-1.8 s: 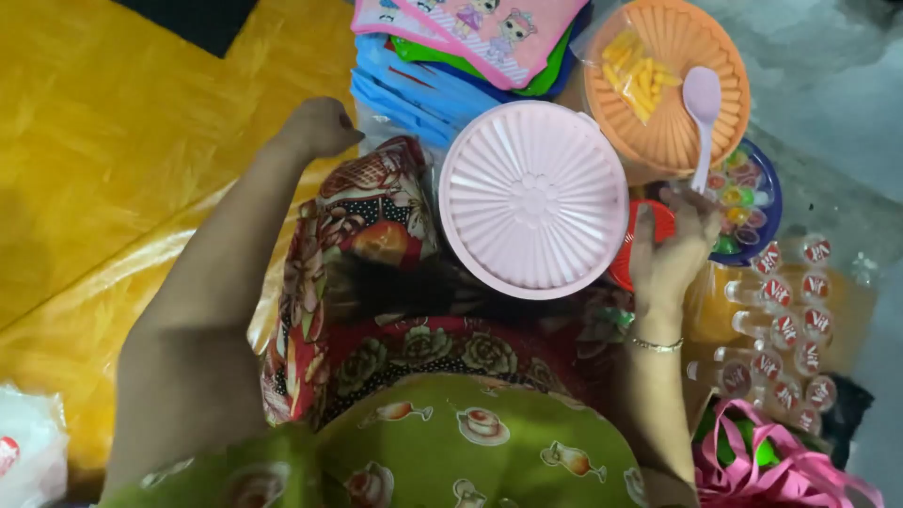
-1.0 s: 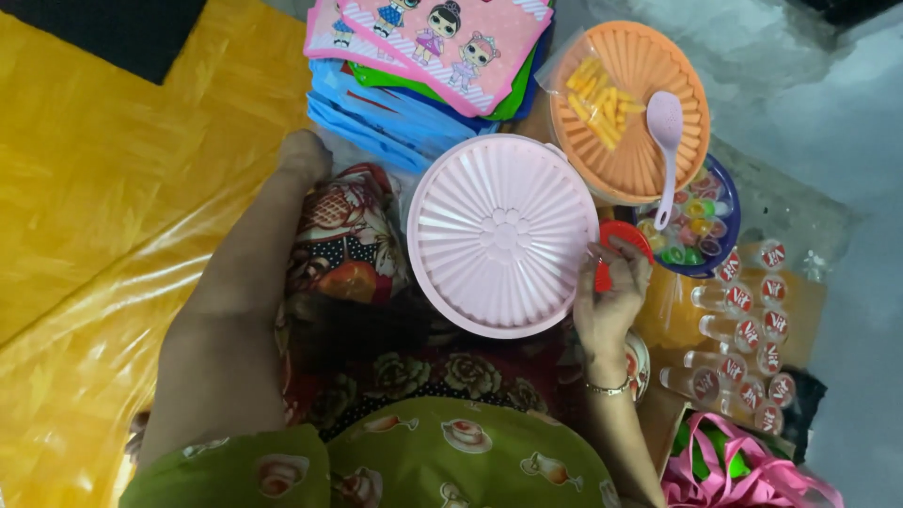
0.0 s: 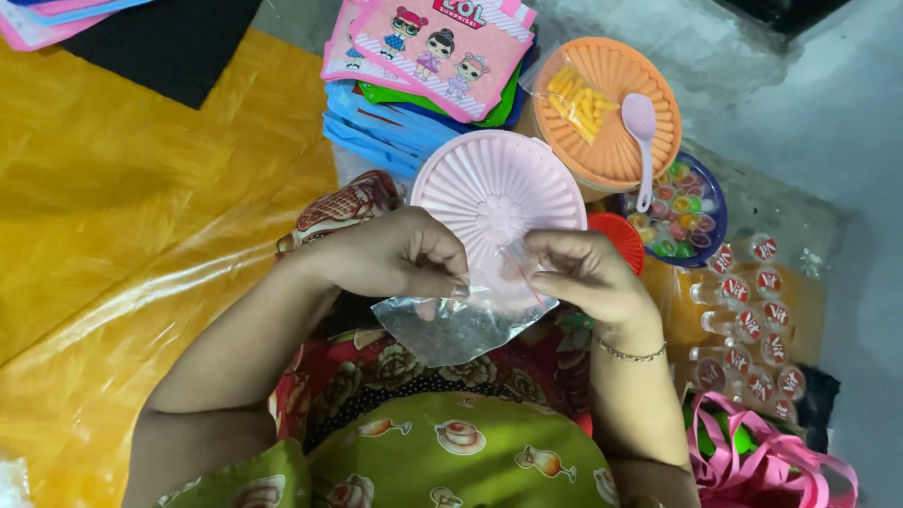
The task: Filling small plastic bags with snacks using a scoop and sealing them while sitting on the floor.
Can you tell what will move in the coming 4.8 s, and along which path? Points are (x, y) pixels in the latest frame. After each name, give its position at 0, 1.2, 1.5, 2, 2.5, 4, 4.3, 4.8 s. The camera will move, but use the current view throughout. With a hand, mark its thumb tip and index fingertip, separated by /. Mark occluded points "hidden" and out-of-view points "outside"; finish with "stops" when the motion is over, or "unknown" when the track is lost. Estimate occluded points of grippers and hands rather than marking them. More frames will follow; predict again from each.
small clear plastic bag: (463, 313) (511, 263) (502, 291) (506, 279) (517, 278) (427, 215) (430, 211) (425, 218)
round pink ribbed lid: (498, 214) (498, 214) (498, 214) (498, 214) (498, 214) (498, 214) (503, 220) (513, 225)
left hand: (450, 294)/(462, 298) (503, 263)/(504, 270) (509, 290)/(485, 291) (504, 274)/(479, 279) (537, 309)/(536, 234) (448, 229)/(427, 195) (442, 235)/(428, 183) (442, 244)/(430, 197)
right hand: (535, 287)/(525, 259) (486, 285)/(511, 302) (491, 309)/(498, 312) (513, 306)/(523, 296) (529, 278)/(529, 262) (488, 327)/(487, 289) (473, 308)/(473, 301) (478, 314)/(479, 309)

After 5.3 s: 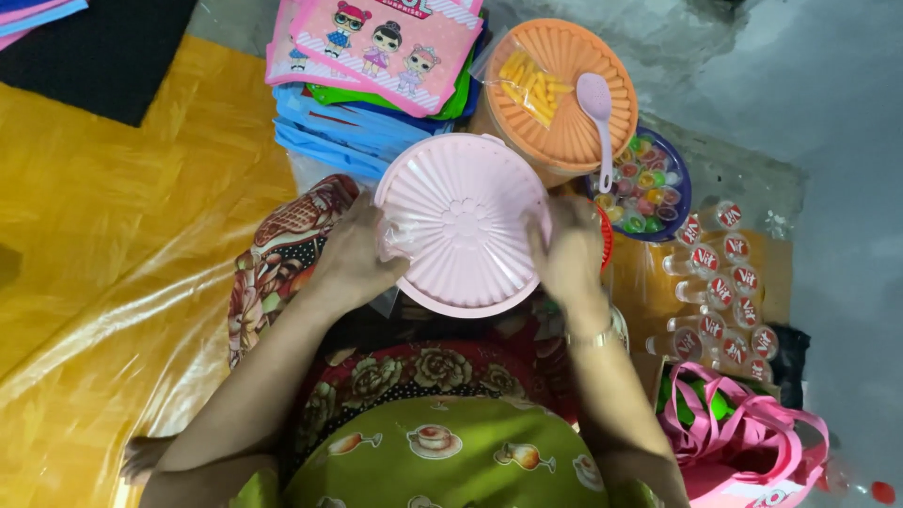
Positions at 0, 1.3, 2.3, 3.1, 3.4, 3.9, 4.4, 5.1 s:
small clear plastic bag: (392, 247) (374, 243) (391, 258) (351, 259) (359, 258) (381, 251) (413, 236) (495, 213)
round pink ribbed lid: (463, 224) (750, 221) (583, 281) stops
lilac plastic scoop: (600, 116) (600, 116) (600, 116) (535, 169) (482, 183) (474, 237) (495, 230) (553, 205)
left hand: (412, 259)/(393, 220) (403, 268)/(397, 221) (403, 287)/(403, 242) (370, 285)/(352, 242) (370, 288)/(361, 241) (394, 277)/(375, 227) (423, 266)/(399, 213) (490, 251)/(476, 184)
right hand: (527, 218)/(543, 207) (837, 281)/(830, 284) (651, 214)/(658, 214) (572, 194)/(568, 191) (508, 204)/(506, 199) (484, 239)/(480, 232) (525, 240)/(512, 233) (601, 213)/(582, 188)

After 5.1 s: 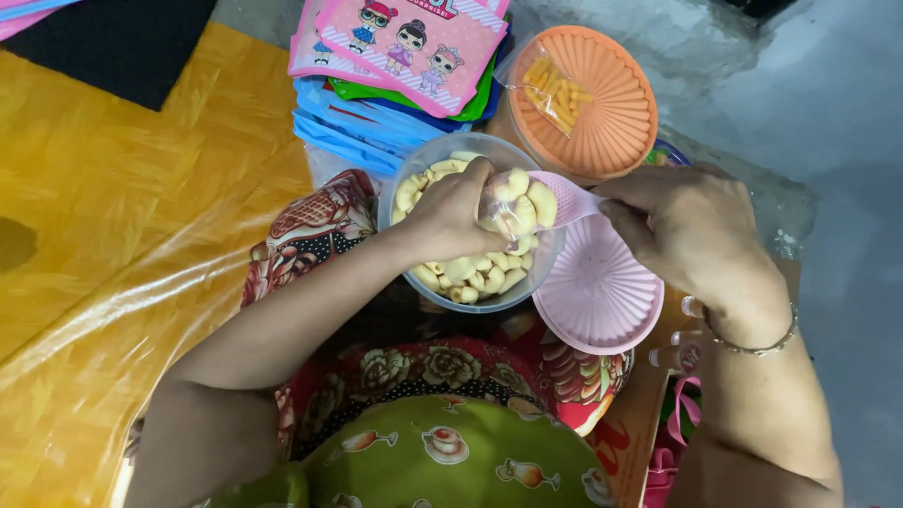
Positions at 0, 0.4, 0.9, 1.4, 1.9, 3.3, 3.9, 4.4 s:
small clear plastic bag: (508, 209) (517, 185) (499, 181) (504, 211) (490, 212) (490, 255) (469, 275) (391, 234)
lilac plastic scoop: (570, 202) (559, 158) (546, 139) (525, 150) (470, 253) (531, 186) (493, 223) (518, 187)
left hand: (502, 247)/(489, 180) (522, 221)/(504, 161) (520, 203)/(479, 138) (482, 232)/(499, 155) (429, 186)/(416, 135) (468, 276)/(483, 238) (443, 283)/(480, 238) (394, 243)/(396, 188)
right hand: (619, 212)/(602, 186) (613, 175)/(610, 162) (561, 199)/(600, 147) (558, 185)/(564, 173) (518, 270)/(523, 257) (555, 230)/(564, 223) (528, 247)/(546, 244) (560, 197)/(559, 197)

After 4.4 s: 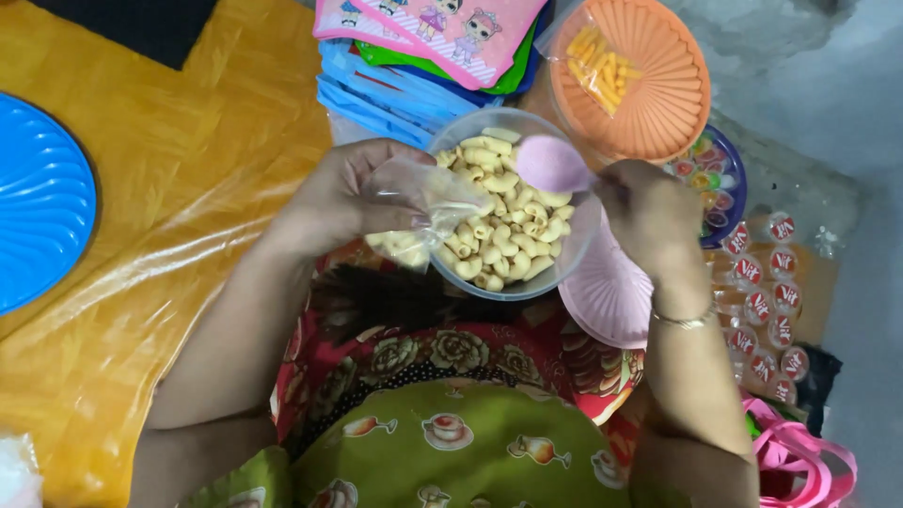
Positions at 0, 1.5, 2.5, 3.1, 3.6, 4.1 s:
small clear plastic bag: (420, 212) (423, 211) (485, 232) (499, 235) (502, 228) (501, 221)
lilac plastic scoop: (559, 167) (513, 201) (574, 201) (571, 209) (570, 198) (603, 137)
left hand: (424, 221)/(430, 161) (427, 191)/(432, 193) (517, 231)/(513, 212) (552, 214)/(530, 210) (548, 180)/(538, 188) (538, 179)/(535, 181)
right hand: (605, 180)/(603, 181) (545, 206)/(531, 197) (618, 204)/(604, 193) (588, 199)/(594, 214) (604, 192)/(605, 206) (632, 179)/(670, 125)

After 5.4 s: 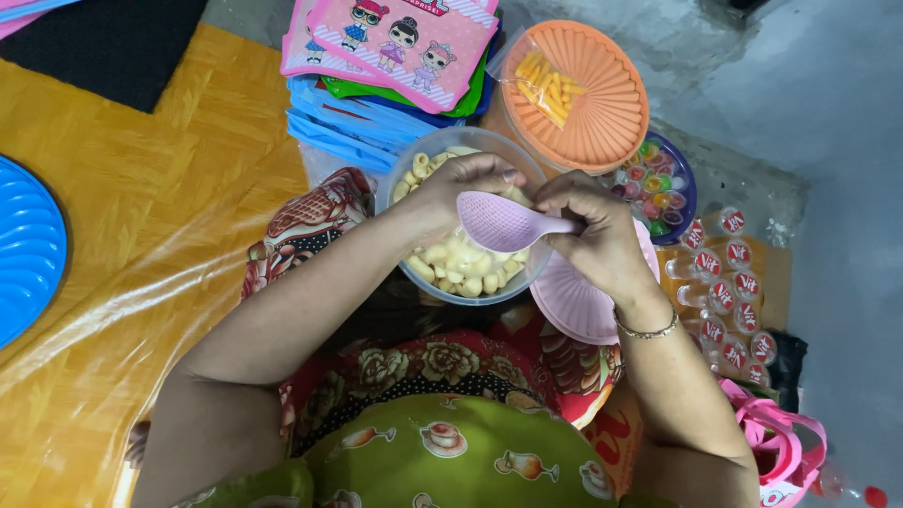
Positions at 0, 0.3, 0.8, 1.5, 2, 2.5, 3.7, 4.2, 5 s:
small clear plastic bag: (477, 254) (473, 247) (482, 248) (508, 242) (506, 232) (502, 229) (492, 228) (504, 253) (489, 255)
lilac plastic scoop: (511, 222) (518, 213) (533, 215) (539, 196) (548, 188) (544, 167) (528, 181) (536, 180) (528, 165)
left hand: (515, 178)/(520, 178) (514, 207)/(519, 179) (510, 193)/(520, 182) (523, 206)/(530, 191) (516, 221)/(524, 204) (512, 221)/(510, 165) (502, 199)/(504, 167) (522, 227)/(509, 196) (521, 223)/(511, 182)
right hand: (535, 234)/(536, 213) (542, 228)/(545, 214) (545, 228)/(547, 204) (558, 218)/(560, 210) (530, 230)/(552, 166) (531, 214)/(546, 203) (516, 225)/(526, 219) (528, 212)/(539, 221) (533, 206)/(539, 213)

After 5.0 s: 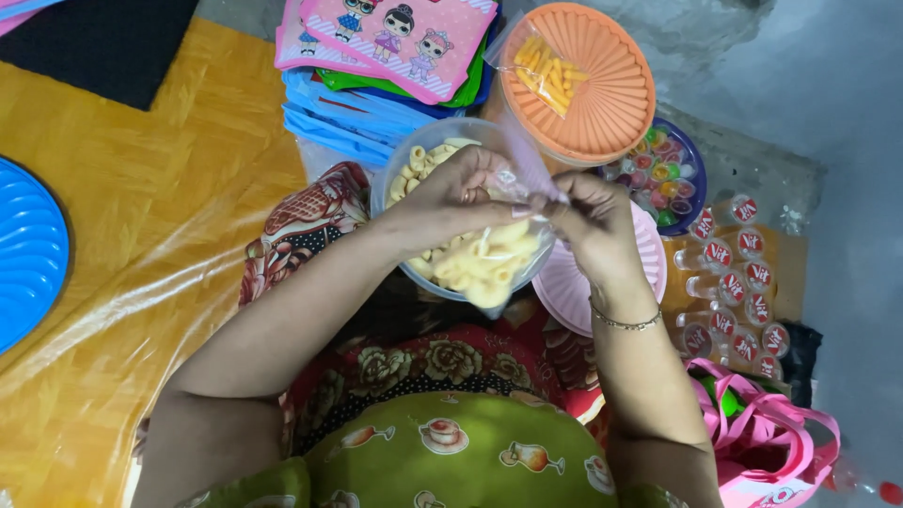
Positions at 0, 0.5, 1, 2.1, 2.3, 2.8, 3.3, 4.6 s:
small clear plastic bag: (490, 251) (490, 244) (425, 231) (398, 205) (397, 206) (400, 197) (451, 219) (459, 235)
lilac plastic scoop: (528, 158) (541, 151) (508, 189) (488, 207) (487, 209) (487, 208) (570, 202) (530, 187)
left hand: (521, 218)/(511, 176) (505, 235)/(474, 239) (447, 211)/(437, 202) (399, 152)/(404, 185) (400, 156)/(402, 167) (405, 177)/(391, 173) (457, 205)/(464, 183) (483, 214)/(475, 185)
right hand: (533, 200)/(540, 207) (533, 185)/(542, 205) (537, 199)/(539, 191) (513, 208)/(507, 203) (515, 212)/(508, 202) (520, 214)/(516, 202) (622, 214)/(611, 190) (574, 202)/(566, 183)

